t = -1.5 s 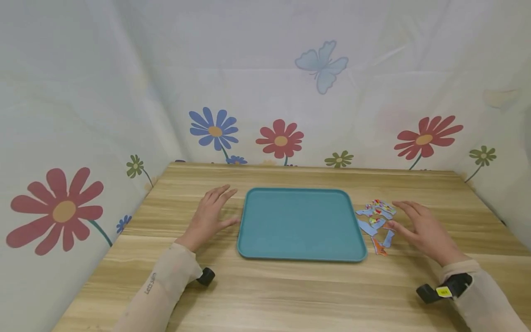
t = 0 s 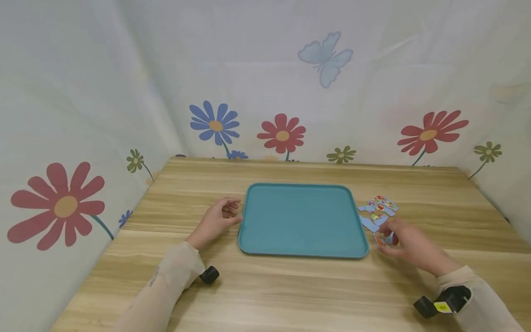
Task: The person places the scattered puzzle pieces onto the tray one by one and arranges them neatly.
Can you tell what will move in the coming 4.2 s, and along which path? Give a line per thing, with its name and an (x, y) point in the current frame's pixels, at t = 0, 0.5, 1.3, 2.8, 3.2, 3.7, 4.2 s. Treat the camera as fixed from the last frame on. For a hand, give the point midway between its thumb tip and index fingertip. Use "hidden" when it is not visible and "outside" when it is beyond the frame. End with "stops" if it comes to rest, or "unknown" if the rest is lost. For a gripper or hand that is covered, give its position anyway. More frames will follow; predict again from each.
orange puzzle piece: (381, 242) (380, 242) (379, 241) (370, 213) (354, 204) (333, 200) (313, 197)
right hand: (370, 239) (370, 242) (370, 243) (361, 216) (347, 208) (327, 202) (308, 199)

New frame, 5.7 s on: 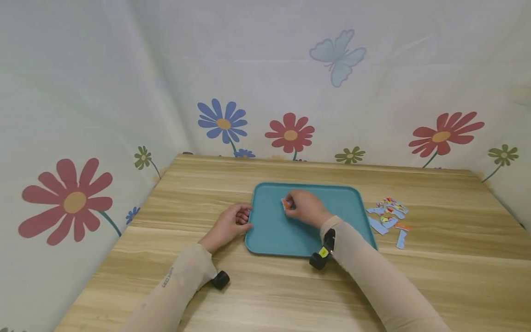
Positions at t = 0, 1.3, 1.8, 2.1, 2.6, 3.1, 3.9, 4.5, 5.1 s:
right hand: (281, 206) (282, 204) (292, 199) (302, 197) (324, 198) (347, 200) (365, 213) (366, 222) (366, 224)

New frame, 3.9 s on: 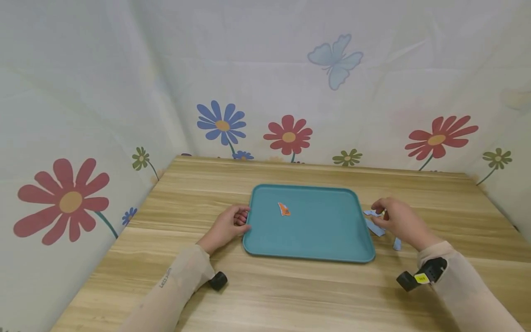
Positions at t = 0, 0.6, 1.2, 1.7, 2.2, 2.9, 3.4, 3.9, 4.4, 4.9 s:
wide light blue puzzle piece: (375, 228) (375, 228) (373, 225) (373, 225) (377, 223) (375, 213) (366, 206) (349, 202) (332, 200) (318, 201)
right hand: (363, 214) (364, 224) (364, 226) (364, 226) (369, 225) (368, 216) (359, 208) (345, 204) (328, 202) (313, 202)

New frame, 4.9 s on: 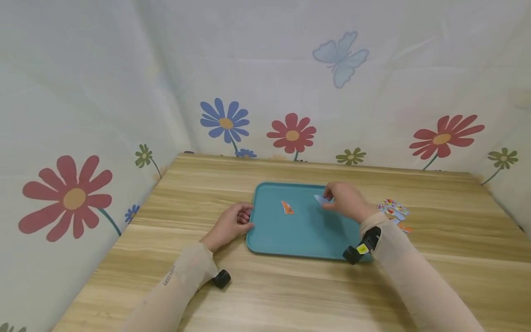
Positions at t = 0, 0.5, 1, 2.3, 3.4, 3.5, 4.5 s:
wide light blue puzzle piece: (322, 200) (310, 199) (303, 202) (299, 206) stops
right hand: (317, 201) (305, 200) (299, 203) (294, 206) (308, 198) (311, 198) (352, 201)

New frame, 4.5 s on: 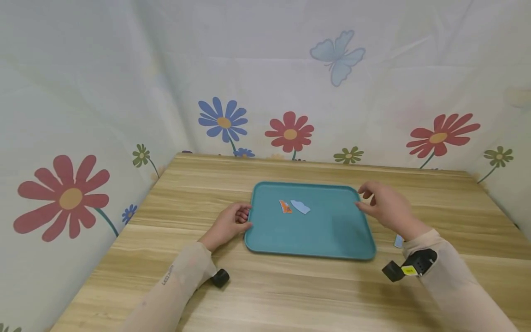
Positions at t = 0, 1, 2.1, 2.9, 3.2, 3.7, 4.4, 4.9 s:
narrow light blue puzzle piece: (399, 241) (399, 241) (399, 235) (401, 235) (402, 234) (396, 228) (379, 214) (363, 208)
right hand: (350, 200) (381, 220) (389, 237) (390, 238) (390, 236) (385, 231) (369, 217) (354, 209)

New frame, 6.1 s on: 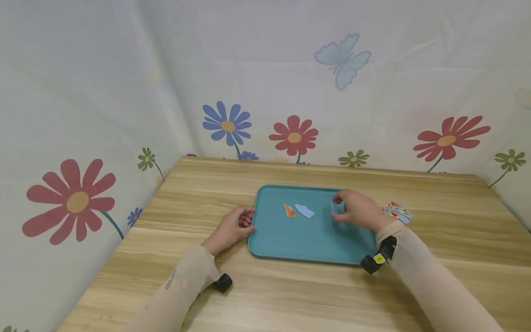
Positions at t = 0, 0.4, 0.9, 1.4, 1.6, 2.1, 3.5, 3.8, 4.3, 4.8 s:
narrow light blue puzzle piece: (334, 208) (325, 210) (321, 211) stops
right hand: (326, 208) (318, 210) (313, 211) (312, 212) (312, 212) (313, 211) (338, 202) (346, 199) (359, 201) (368, 207)

